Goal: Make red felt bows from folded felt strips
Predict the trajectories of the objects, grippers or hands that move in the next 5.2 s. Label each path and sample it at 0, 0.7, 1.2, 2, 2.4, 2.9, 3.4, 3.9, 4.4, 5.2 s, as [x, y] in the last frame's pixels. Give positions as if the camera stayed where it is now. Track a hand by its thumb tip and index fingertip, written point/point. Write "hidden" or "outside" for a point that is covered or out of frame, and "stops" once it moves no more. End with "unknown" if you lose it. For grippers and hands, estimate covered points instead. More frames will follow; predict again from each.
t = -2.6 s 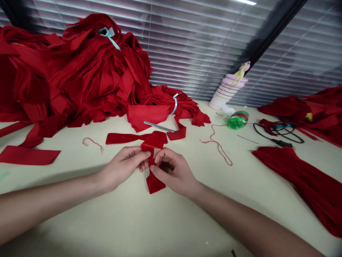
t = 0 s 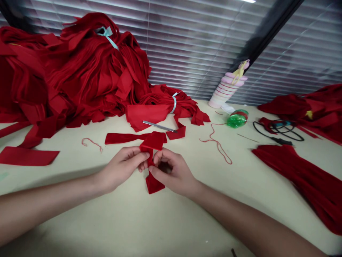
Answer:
red felt strip with pinched middle: [151, 160] [150, 160] [151, 160] [150, 161] [151, 161] [150, 159] [150, 159] [149, 159] [148, 158] [141, 162]
left hand: [150, 154]/[148, 165] [150, 154]/[148, 165] [150, 154]/[148, 166] [150, 155]/[148, 167] [150, 155]/[148, 167] [149, 153]/[148, 164] [148, 153]/[148, 162] [143, 137]/[143, 159] [146, 143]/[142, 154] [155, 197]/[163, 175]
right hand: [152, 169]/[158, 167] [152, 170]/[158, 168] [152, 170]/[158, 168] [152, 170]/[157, 168] [152, 169]/[158, 168] [152, 167]/[156, 164] [152, 167]/[157, 165] [151, 163]/[156, 163] [151, 163]/[154, 163] [159, 155]/[157, 152]

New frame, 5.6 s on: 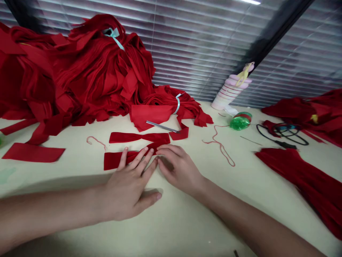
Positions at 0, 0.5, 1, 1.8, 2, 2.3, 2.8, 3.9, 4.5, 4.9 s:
left hand: [161, 194]/[158, 160] [154, 178]/[151, 156] [150, 180]/[145, 153] [150, 181]/[144, 150] stops
right hand: [162, 158]/[156, 156] [160, 162]/[156, 155] [159, 164]/[156, 151] [154, 168]/[158, 150] stops

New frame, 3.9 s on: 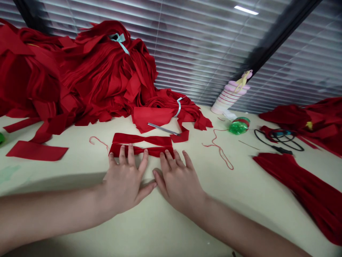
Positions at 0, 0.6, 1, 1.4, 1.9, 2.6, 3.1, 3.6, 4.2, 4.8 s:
red felt strip with pinched middle: [143, 151] [142, 151] [142, 151] [149, 150] [146, 148] [147, 146] stops
left hand: [152, 181]/[147, 151] [152, 182]/[146, 150] [152, 181]/[146, 151] [143, 159]/[148, 147] [143, 148]/[143, 149] [143, 145]/[145, 147] [140, 145]/[144, 150] [140, 145]/[145, 151] [142, 146]/[145, 149] [141, 149]/[144, 149]
right hand: [156, 170]/[161, 153] [156, 169]/[160, 154] [156, 169]/[160, 154] [150, 181]/[144, 165] [150, 184]/[145, 179] [150, 185]/[146, 182] [149, 186]/[144, 184] [148, 186]/[144, 184] [149, 187]/[145, 184] [150, 176]/[148, 157]

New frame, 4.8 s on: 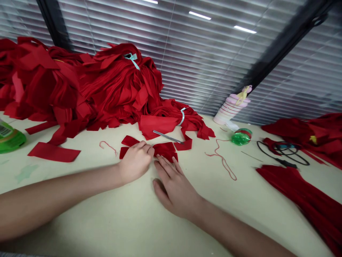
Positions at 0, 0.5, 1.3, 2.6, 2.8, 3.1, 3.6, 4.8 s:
right hand: [155, 181]/[154, 163] [152, 185]/[152, 161] [150, 186]/[151, 161] [150, 186]/[151, 162] [150, 187]/[151, 162] [150, 187]/[151, 162] [150, 187]/[151, 164] [152, 189]/[146, 182]

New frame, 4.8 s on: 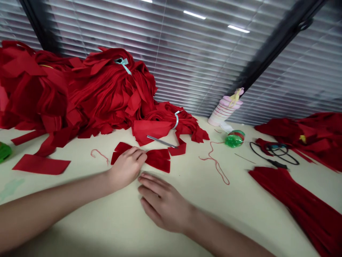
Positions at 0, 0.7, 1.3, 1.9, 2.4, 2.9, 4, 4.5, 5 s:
red felt strip with pinched middle: [146, 159] [143, 156] [140, 159] [222, 150] [272, 200] [264, 196] [265, 200] [261, 199] [264, 201]
red felt strip with pinched middle: [146, 153] [146, 149] [143, 153] [224, 145] [274, 198] [267, 192] [276, 192] [266, 196] [276, 193]
right hand: [143, 201]/[138, 192] [162, 169]/[156, 162] [142, 161]/[143, 161] [227, 157]/[226, 156] [273, 200]/[272, 204] [263, 193]/[263, 198] [274, 194]/[274, 200] [261, 196]/[269, 199] [276, 196]/[287, 200]

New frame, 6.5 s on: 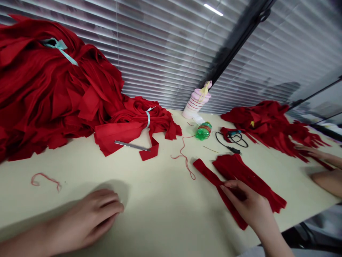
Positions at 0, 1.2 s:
red felt strip with pinched middle: [220, 186] [232, 184]
red felt strip with pinched middle: [222, 184] [234, 181]
right hand: [222, 188]/[225, 187] [231, 183]/[236, 186]

